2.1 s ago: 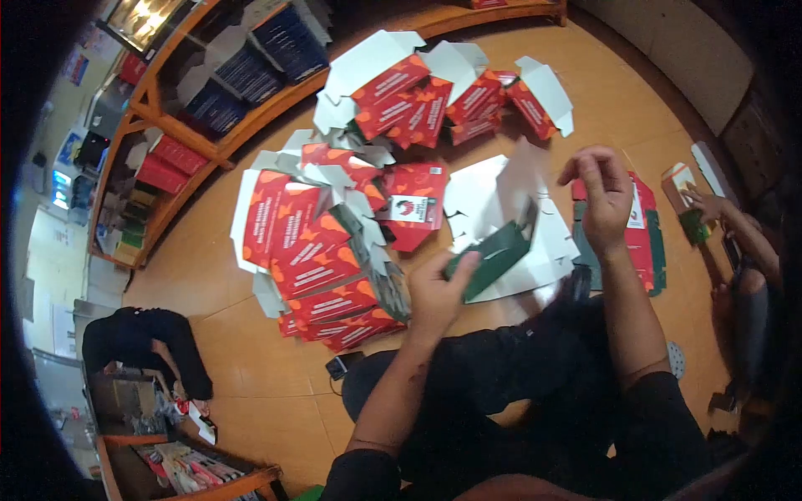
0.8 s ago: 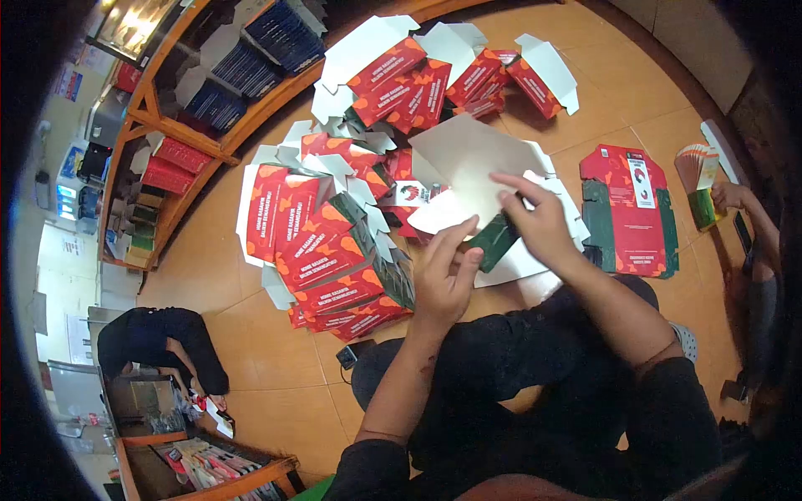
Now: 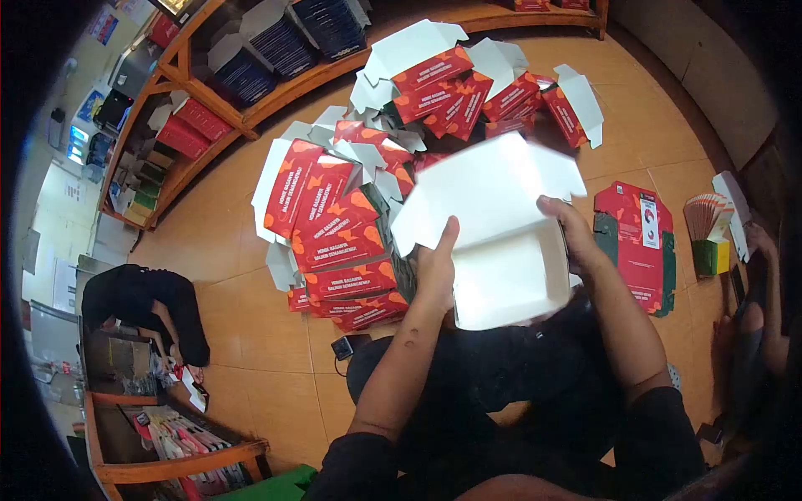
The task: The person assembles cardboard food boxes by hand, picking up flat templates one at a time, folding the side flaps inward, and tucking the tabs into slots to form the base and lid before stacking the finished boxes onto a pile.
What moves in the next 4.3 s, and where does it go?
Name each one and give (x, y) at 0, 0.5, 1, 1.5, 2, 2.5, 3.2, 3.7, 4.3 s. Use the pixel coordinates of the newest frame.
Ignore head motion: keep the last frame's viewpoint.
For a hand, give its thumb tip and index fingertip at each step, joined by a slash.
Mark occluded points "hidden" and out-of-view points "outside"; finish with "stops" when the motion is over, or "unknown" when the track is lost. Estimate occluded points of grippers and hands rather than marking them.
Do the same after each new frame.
red and green cardboard food box: (499, 238) (476, 139) (420, 60) stops
red and green cardboard food box: (568, 251) (568, 251) (568, 251) (509, 231) (471, 229) (503, 252) (508, 241) (508, 232) (502, 245)
left hand: (450, 220)/(453, 219) (396, 211)/(408, 200) (389, 213)/(406, 203) (380, 216)/(396, 207) (465, 243)/(449, 210) (494, 247)/(505, 257) (440, 233)/(447, 230) (474, 225)/(481, 218) (486, 238)/(479, 240)
right hand: (542, 199)/(525, 205) (540, 124)/(527, 133) (454, 24)/(472, 29) (502, 304)/(488, 276) (521, 218)/(516, 215) (516, 212)/(523, 209) (541, 207)/(546, 215) (537, 209)/(543, 224) (524, 235)/(529, 236)

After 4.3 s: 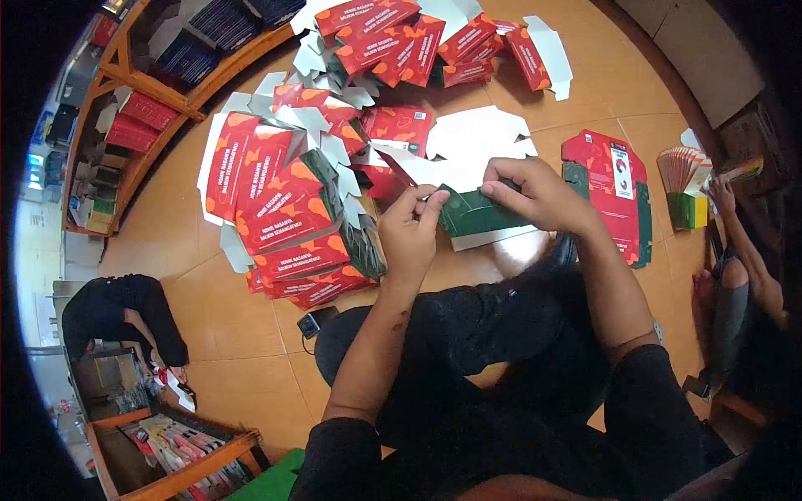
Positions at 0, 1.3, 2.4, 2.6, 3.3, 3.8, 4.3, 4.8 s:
red and green cardboard food box: (461, 204) (448, 186) (483, 217) (501, 224) (517, 251) (515, 249) (497, 182) (475, 176)
left hand: (442, 196)/(435, 198) (359, 174)/(381, 184) (403, 186)/(413, 200) (438, 204)/(439, 209) (485, 241)/(474, 235) (484, 233)/(472, 225) (450, 202)/(439, 219) (437, 195)/(429, 216)
right hand: (485, 190)/(492, 191) (548, 193)/(544, 185) (495, 238)/(489, 231) (495, 226)/(496, 217) (490, 243)/(494, 238) (488, 241)/(493, 234) (557, 129)/(551, 136) (492, 156)/(484, 138)

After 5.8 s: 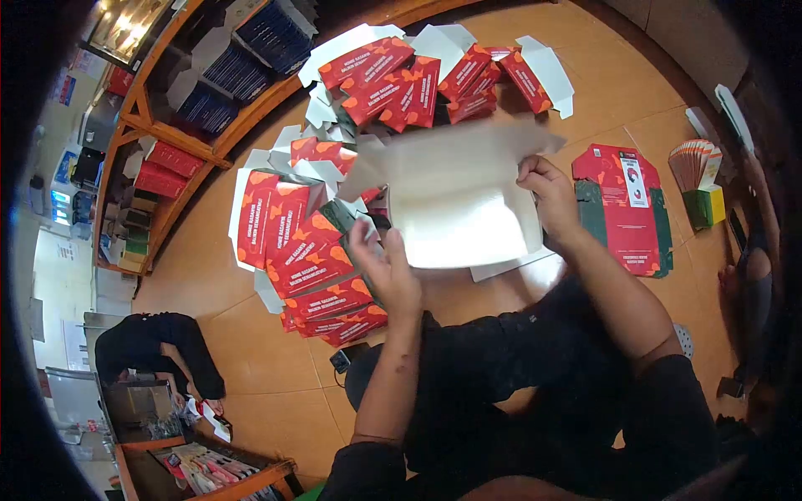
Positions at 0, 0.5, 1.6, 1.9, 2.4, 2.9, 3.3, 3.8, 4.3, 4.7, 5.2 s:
red and green cardboard food box: (461, 200) (463, 226) (569, 141) stops
red and green cardboard food box: (514, 261) (514, 261) (514, 261) (499, 207) (484, 215) (466, 269) (462, 268) (449, 227) (434, 258) (429, 255) (427, 266)
left hand: (389, 232)/(368, 220) (399, 226)/(402, 218) (392, 227)/(405, 217) (392, 226)/(406, 217) (436, 232)/(409, 204) (463, 243)/(472, 244) (467, 247)/(471, 253) (428, 242)/(423, 219) (446, 238)/(446, 234) stops
right hand: (521, 178)/(521, 179) (494, 187)/(488, 180) (489, 279)/(477, 262) (489, 274)/(481, 258) (479, 220)/(480, 215) (488, 181)/(491, 187) (474, 224)/(479, 220) (495, 185)/(507, 196) (483, 222)/(493, 222) (471, 236)/(481, 231) (470, 235)/(479, 231)

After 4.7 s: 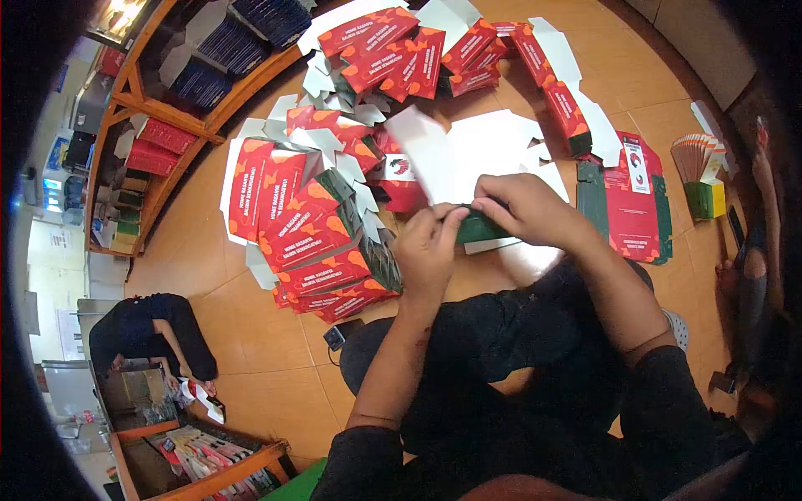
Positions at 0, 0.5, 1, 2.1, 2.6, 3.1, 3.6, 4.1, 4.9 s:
red and green cardboard food box: (461, 207) (463, 219) (468, 224) (458, 222) (463, 220) (464, 225) (470, 215) (504, 243) (499, 209)
left hand: (458, 211)/(450, 209) (453, 209)/(449, 208) (464, 215)/(459, 213) (438, 208)/(437, 214) (449, 210)/(445, 205) (456, 218)/(457, 212) (444, 211)/(446, 212) (461, 221)/(461, 205) (449, 200)/(456, 205)
right hand: (478, 206)/(487, 202) (478, 206)/(486, 202) (479, 211)/(484, 207) (471, 218)/(480, 214) (480, 209)/(487, 207) (477, 217)/(482, 214) (483, 194)/(485, 188) (494, 212)/(513, 209) (527, 198)/(538, 201)

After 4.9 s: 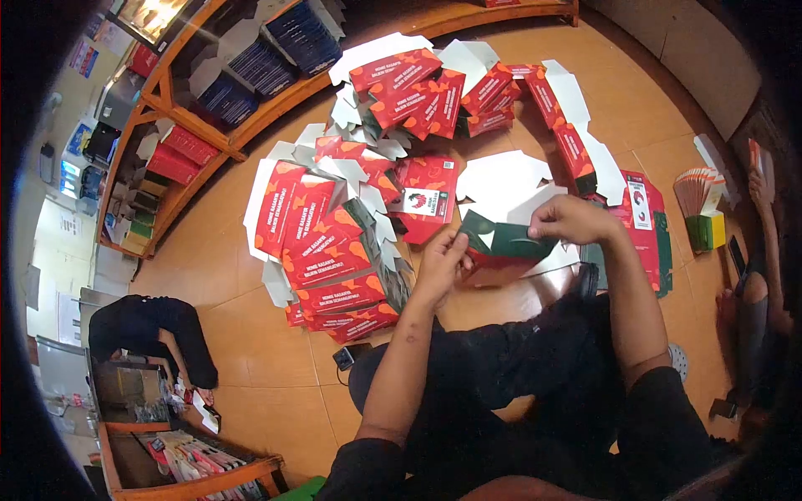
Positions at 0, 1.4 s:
red and green cardboard food box: (508, 244) (514, 277)
left hand: (463, 233)/(469, 239) (495, 256)/(487, 259)
right hand: (534, 234)/(543, 237) (515, 263)/(521, 261)

